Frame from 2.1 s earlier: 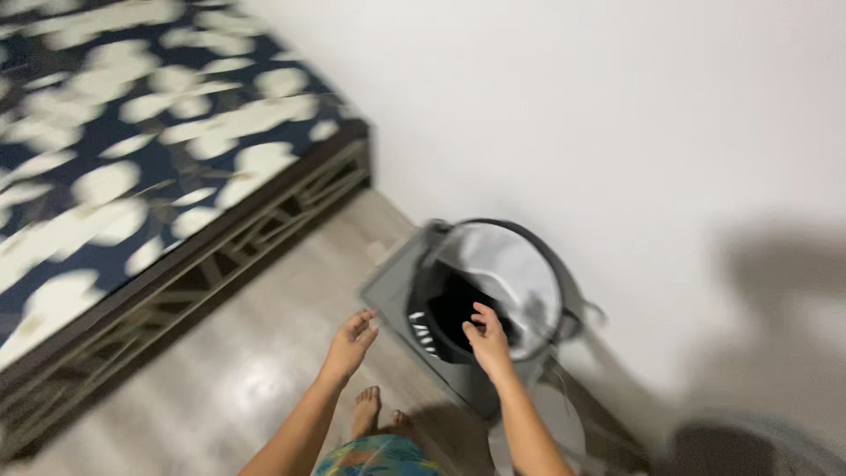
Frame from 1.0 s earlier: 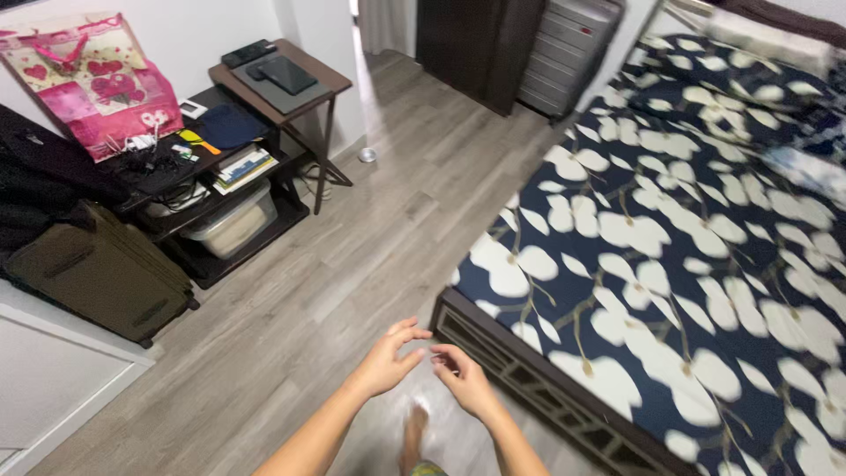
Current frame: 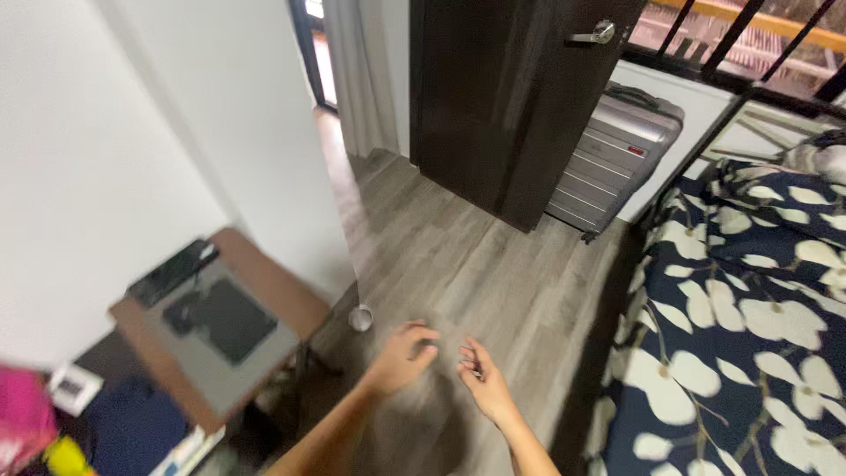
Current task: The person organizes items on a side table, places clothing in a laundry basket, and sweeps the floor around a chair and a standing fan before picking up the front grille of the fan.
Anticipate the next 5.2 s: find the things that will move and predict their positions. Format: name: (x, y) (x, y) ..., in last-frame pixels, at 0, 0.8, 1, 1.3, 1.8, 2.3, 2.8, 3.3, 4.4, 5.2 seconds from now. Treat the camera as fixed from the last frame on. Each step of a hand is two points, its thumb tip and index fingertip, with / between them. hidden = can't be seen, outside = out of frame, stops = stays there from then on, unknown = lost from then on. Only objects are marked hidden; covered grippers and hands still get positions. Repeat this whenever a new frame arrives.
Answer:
straw broom with wooden handle: hidden hidden hidden hidden (266, 254) (266, 254) (269, 243) (281, 211) (400, 214) (411, 304)
red dustpan: hidden (284, 216) (284, 216) (284, 216) (284, 216) (263, 198) (267, 212) (283, 195) (341, 192) hidden
left hand: (433, 349)/(435, 334) (390, 107)/(382, 98) (373, 92)/(363, 83) (338, 99)/(327, 94) (280, 105)/(268, 105) (236, 120)/(228, 130) (232, 180)/(229, 188) (301, 135)/(298, 142) (404, 105)/(409, 108) (429, 161)/(429, 164)
right hand: (460, 370)/(469, 339) (405, 126)/(405, 110) (389, 110)/(385, 98) (351, 107)/(342, 102) (288, 105)/(270, 100) (265, 138)/(250, 145) (259, 158)/(258, 164) (261, 133)/(257, 141) (334, 143)/(331, 152) (437, 200)/(436, 197)

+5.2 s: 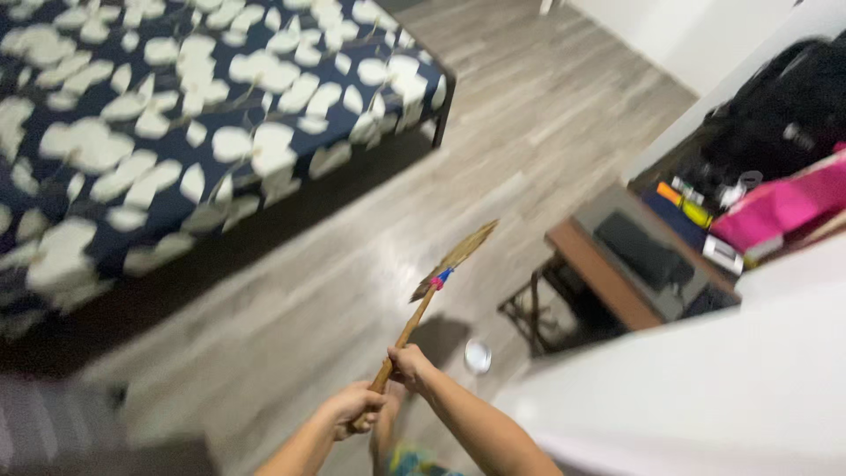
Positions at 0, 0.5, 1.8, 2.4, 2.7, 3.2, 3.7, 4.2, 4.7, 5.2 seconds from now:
straw broom with wooden handle: (431, 291) (458, 196) (512, 29) outside outside outside outside outside outside outside
white plastic chair: (547, 7) (547, 7) (547, 7) (547, 7) (547, 7) (547, 7) outside outside outside outside
left hand: (385, 400)/(386, 397) (437, 201)/(430, 203) outside outside outside outside outside outside outside outside
right hand: (386, 346)/(385, 355) (430, 190)/(429, 197) outside outside outside outside outside outside outside outside

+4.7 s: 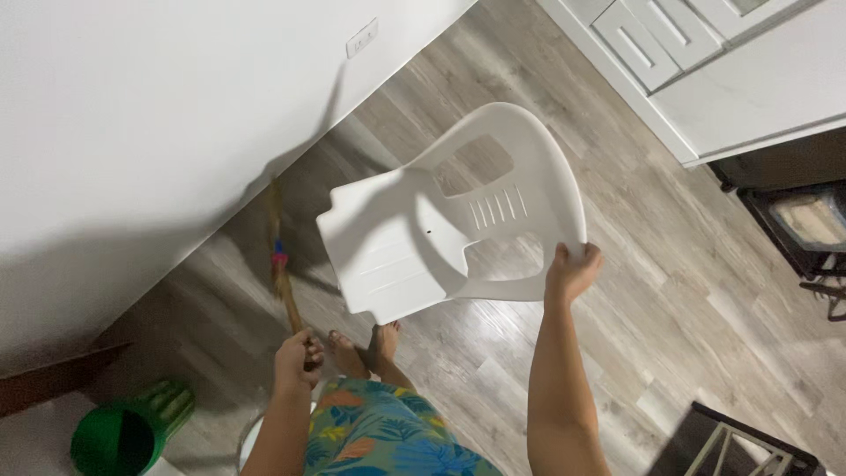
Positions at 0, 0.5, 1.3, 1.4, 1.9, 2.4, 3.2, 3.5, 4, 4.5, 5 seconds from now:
straw broom with wooden handle: (282, 267) (164, 342) (226, 246) (195, 237) (295, 213) (291, 204) (352, 243) (293, 213) (386, 247) (330, 233) (154, 298)
white plastic chair: (443, 227) (451, 224) (451, 224) (451, 224) (451, 224) (445, 264) (500, 333) (508, 357) (485, 356) (494, 370) (494, 374)
left hand: (305, 330)/(310, 334) (221, 378)/(228, 383) (218, 336)/(227, 340) (176, 354)/(191, 349) (260, 307)/(251, 307) (267, 277)/(267, 276) (296, 294)/(294, 301) (221, 302)/(224, 303) (354, 293)/(354, 299) (255, 314)/(256, 321) (167, 384)/(188, 399)
right hand: (561, 248)/(581, 245) (360, 308)/(346, 297) (330, 279)/(327, 267) (340, 263)/(340, 247) (469, 129)/(508, 150) (547, 192)/(527, 195) (525, 391)/(546, 359) (499, 397)/(530, 369) (426, 395)/(451, 364) (434, 391)/(464, 372) (306, 307)/(310, 278)

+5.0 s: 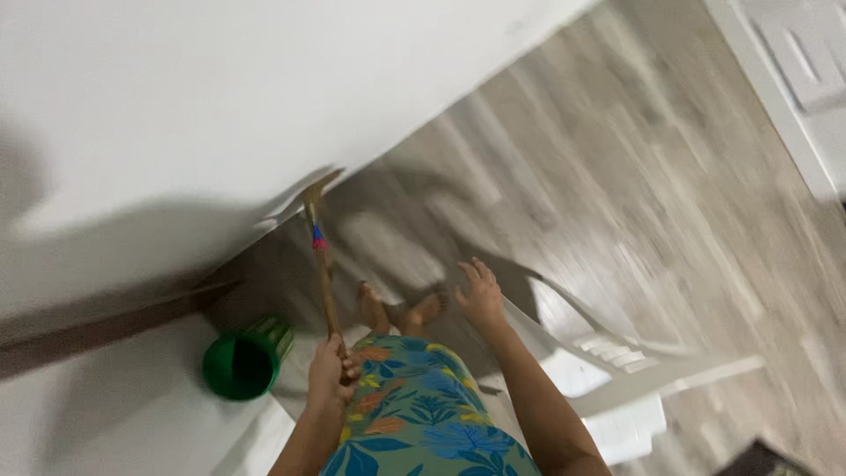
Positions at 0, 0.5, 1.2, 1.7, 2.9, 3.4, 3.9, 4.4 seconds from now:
straw broom with wooden handle: (320, 251) (318, 242) (329, 249) (566, 205) (690, 217) (726, 279) (710, 328) (630, 307)
white plastic chair: (601, 377) (601, 377) (601, 377) (601, 377) (596, 365) (581, 355) (538, 340) (433, 255)
left hand: (333, 334)/(340, 348) (343, 294)/(351, 299) (327, 294)/(328, 304) (512, 240)/(514, 247) (615, 191)/(606, 193) (692, 268)/(692, 254) (702, 297)/(713, 280) (628, 265)/(633, 260)
right hand: (457, 285)/(463, 258) (426, 311)/(427, 293) (478, 285)/(482, 268) (604, 298)/(620, 280) (667, 326)/(676, 346) (624, 346)/(624, 322) (549, 342)/(538, 345) (390, 231)/(374, 239)

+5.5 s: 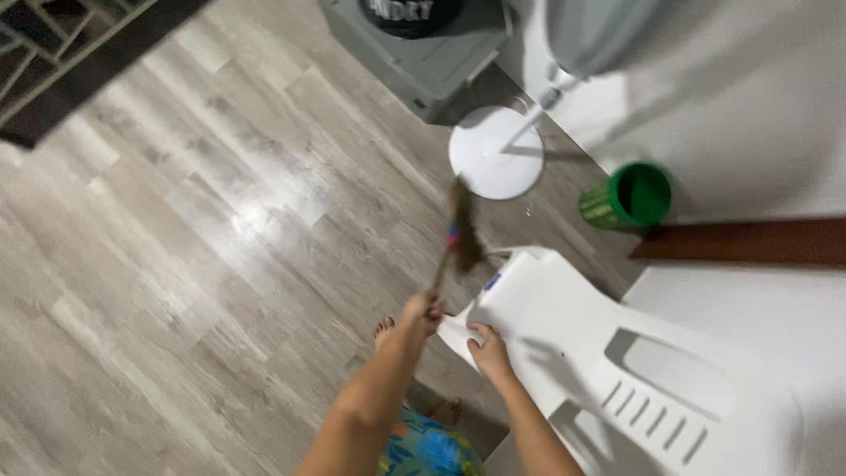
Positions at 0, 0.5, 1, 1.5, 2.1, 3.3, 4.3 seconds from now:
straw broom with wooden handle: (451, 247) (279, 264) (479, 200) (412, 167) (455, 139) (469, 118) (483, 110)
white standing fan: (545, 103) (545, 103) (545, 103) (545, 103) (695, 83) (785, 233) (638, 243)
round gray fan grille: (598, 29) (598, 29) (598, 29) (598, 29) outside (620, 199) (406, 171)
left hand: (433, 289)/(436, 293) (316, 334)/(320, 339) (457, 246)/(454, 253) (395, 227)/(397, 230) (440, 174)/(439, 178) (429, 152)/(431, 156) (433, 163)/(437, 164)
right hand: (470, 340)/(469, 324) (432, 297)/(429, 284) (476, 237)/(472, 226) (522, 163)/(519, 155) (596, 116)/(597, 114) (618, 167)/(615, 167) (508, 195)/(508, 197)

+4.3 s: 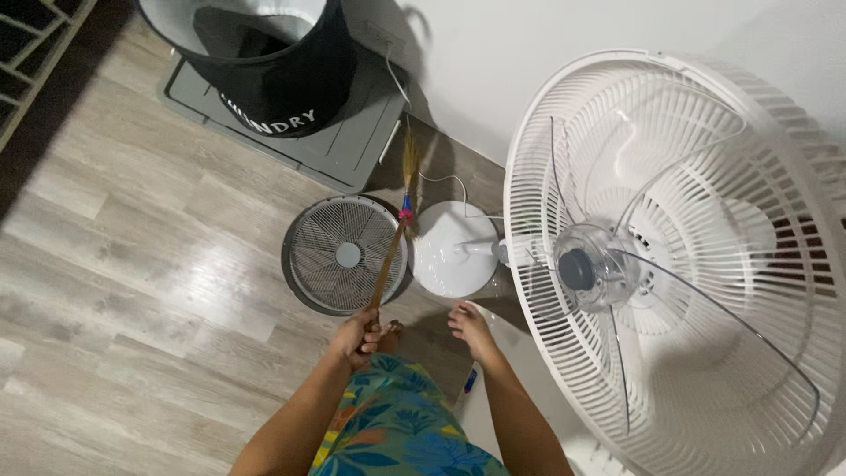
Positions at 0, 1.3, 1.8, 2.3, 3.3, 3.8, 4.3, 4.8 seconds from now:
straw broom with wooden handle: (403, 222) (236, 197) (257, 189) (261, 180) stops
round gray fan grille: (348, 254) (348, 254) (348, 254) (345, 258) (349, 276) (343, 242) (303, 229) (416, 251)
left hand: (371, 312)/(374, 313) (207, 127)/(212, 131) (255, 111)/(230, 92) (290, 142)/(257, 118) (299, 214)/(304, 235) (254, 252)/(264, 235) (124, 281)/(165, 246) (295, 193)/(323, 186)
right hand: (453, 310)/(454, 302) (338, 302)/(341, 296) (365, 302)/(371, 309) (389, 291)/(397, 293) (396, 316)/(407, 303) (367, 370)/(383, 352) (475, 280)/(456, 271) (526, 397)/(557, 380)

